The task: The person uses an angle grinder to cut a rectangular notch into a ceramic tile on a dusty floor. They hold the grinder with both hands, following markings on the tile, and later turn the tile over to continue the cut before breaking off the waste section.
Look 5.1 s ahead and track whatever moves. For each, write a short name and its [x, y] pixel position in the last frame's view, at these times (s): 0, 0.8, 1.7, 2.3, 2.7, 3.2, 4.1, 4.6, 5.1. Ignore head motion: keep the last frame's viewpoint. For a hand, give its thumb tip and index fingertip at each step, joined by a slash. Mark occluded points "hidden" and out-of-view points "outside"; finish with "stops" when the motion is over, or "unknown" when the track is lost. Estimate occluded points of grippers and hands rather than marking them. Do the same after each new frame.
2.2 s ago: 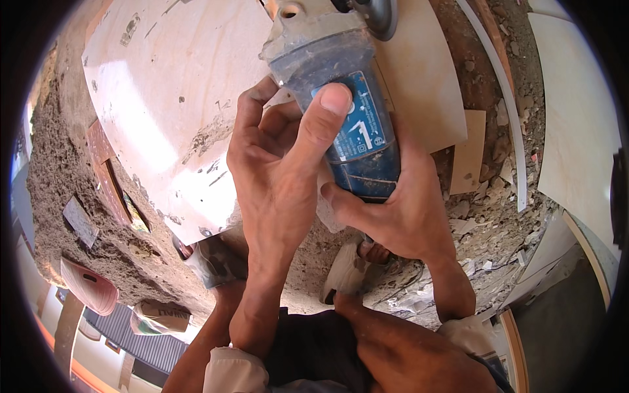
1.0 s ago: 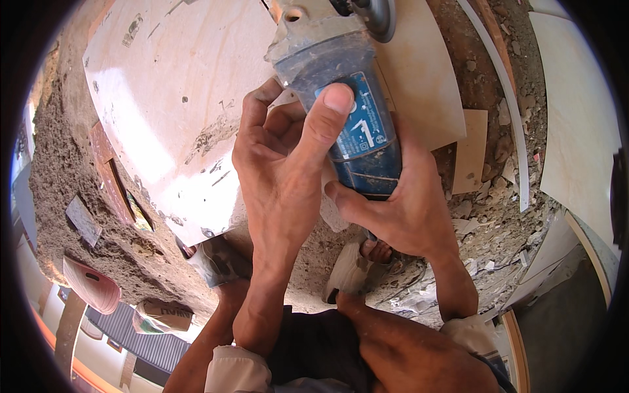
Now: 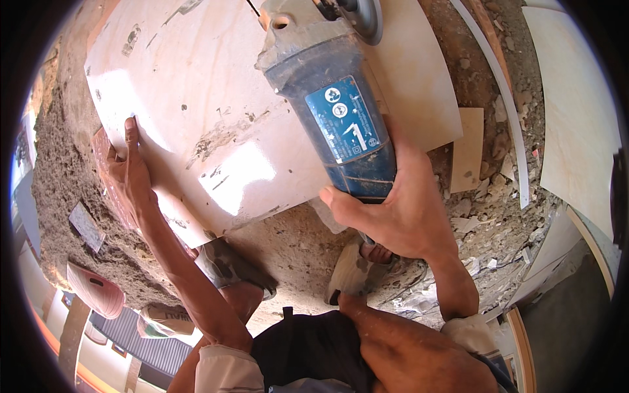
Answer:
blue angle grinder: [326, 92] [328, 95] [332, 105] [336, 113] [340, 121] [339, 123] [348, 138] [354, 144] [358, 151]
left hand: [132, 120]/[123, 140] [134, 118]/[124, 138] [134, 118]/[135, 140] [132, 118]/[130, 141] [134, 117]/[121, 145] [132, 117]/[136, 142] [134, 115]/[130, 143] [135, 115]/[128, 143] [134, 113]/[132, 138]
right hand: [328, 191]/[350, 141] [328, 197]/[350, 145] [331, 205]/[353, 152] [337, 212]/[356, 161] [341, 216]/[360, 163] [340, 218]/[360, 168] [347, 231]/[365, 181] [350, 236]/[369, 186] [351, 241]/[371, 191]

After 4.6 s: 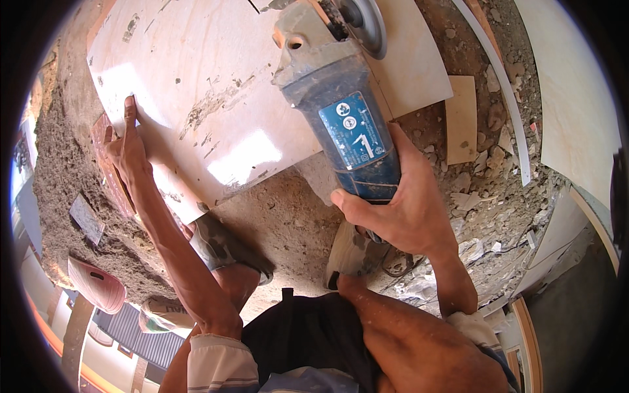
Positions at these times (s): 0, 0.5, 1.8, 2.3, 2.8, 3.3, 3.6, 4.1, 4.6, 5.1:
blue angle grinder: [338, 103] [343, 110] [354, 129] [359, 137] [362, 145] [366, 152] [369, 157] [372, 162] [375, 169] [377, 172]
left hand: [133, 100]/[127, 130] [132, 98]/[130, 126] [131, 98]/[139, 128] [132, 97]/[140, 126] [133, 95]/[139, 127] [137, 94]/[118, 125] [136, 93]/[127, 121] [136, 93]/[140, 126] [135, 92]/[137, 125] [139, 90]/[139, 120]
right hand: [338, 195]/[357, 147] [340, 201]/[360, 153] [354, 219]/[370, 169] [357, 226]/[373, 179] [361, 230]/[376, 186] [364, 235]/[380, 191] [366, 240]/[380, 195] [368, 243]/[381, 201] [370, 249]/[384, 208] [374, 247]/[386, 206]

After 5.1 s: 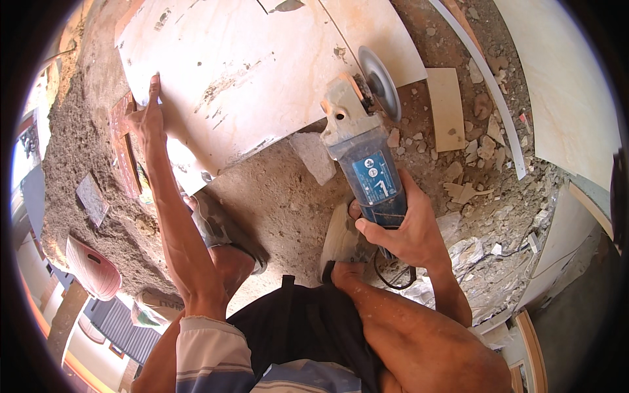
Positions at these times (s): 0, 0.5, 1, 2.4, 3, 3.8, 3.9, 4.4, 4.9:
blue angle grinder: [365, 149] [364, 146] [355, 125] [334, 76] [325, 61] [324, 66] [327, 67] [327, 71] [329, 71]
left hand: [160, 78]/[156, 106] [157, 80]/[143, 105] [157, 82]/[138, 109] [159, 83]/[132, 114] [159, 84]/[138, 111] [157, 83]/[129, 114] [159, 80]/[133, 110] [155, 88]/[136, 114] [162, 84]/[145, 109]
right hand: [364, 221]/[375, 183] [361, 220]/[376, 186] [352, 202]/[369, 166] [326, 148]/[344, 118] [321, 135]/[340, 104] [320, 141]/[339, 109] [321, 141]/[340, 109] stops

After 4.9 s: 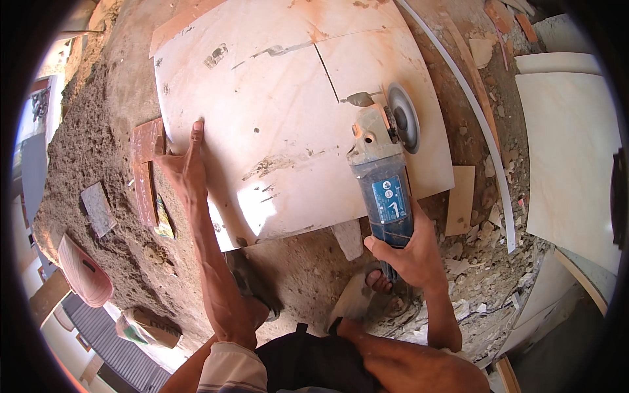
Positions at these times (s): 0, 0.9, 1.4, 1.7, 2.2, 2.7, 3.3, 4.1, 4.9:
left hand: [205, 126]/[177, 141] [202, 126]/[165, 139] [198, 125]/[165, 138] [201, 125]/[166, 137] [202, 125]/[163, 139] [201, 123]/[163, 137] [198, 124]/[174, 140] [197, 125]/[163, 137] [196, 127]/[159, 138]

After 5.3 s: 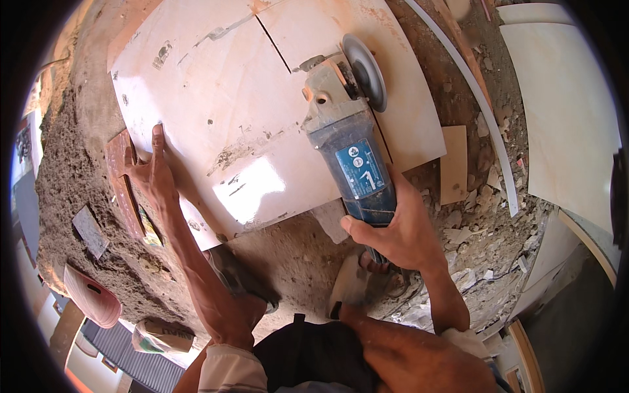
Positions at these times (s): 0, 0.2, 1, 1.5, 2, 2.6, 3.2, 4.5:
blue angle grinder: [348, 138] [349, 141] [348, 150] [349, 153] [350, 157] [353, 162] [356, 171] [361, 184]
left hand: [156, 130]/[144, 145] [158, 129]/[142, 149] [154, 128]/[159, 152] [153, 127]/[155, 147] [154, 126]/[159, 157] [153, 126]/[150, 146] [155, 125]/[152, 147] [156, 122]/[130, 146]
right hand: [346, 222]/[362, 183] [346, 224]/[362, 184] [348, 232]/[364, 194] [351, 236]/[367, 196] [352, 239]/[369, 202] [354, 242]/[369, 203] [358, 249]/[374, 210] [362, 258]/[378, 224]

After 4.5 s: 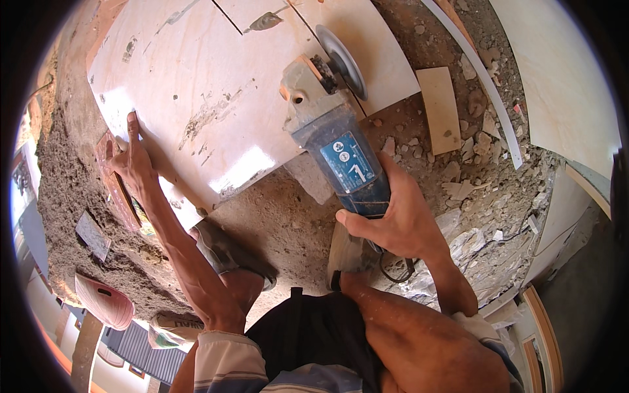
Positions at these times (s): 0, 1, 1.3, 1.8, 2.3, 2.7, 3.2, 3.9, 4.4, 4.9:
blue angle grinder: [332, 133] [337, 139] [345, 152] [343, 150] [342, 145] [346, 152] [344, 150] [345, 150] [351, 162] [349, 156]
right hand: [342, 214]/[359, 176] [348, 219]/[364, 179] [354, 232]/[367, 188] [352, 230]/[365, 188] [351, 223]/[365, 183] [354, 230]/[369, 189] [354, 229]/[368, 189] [355, 229]/[368, 190] [359, 239]/[370, 196] [356, 232]/[371, 191]

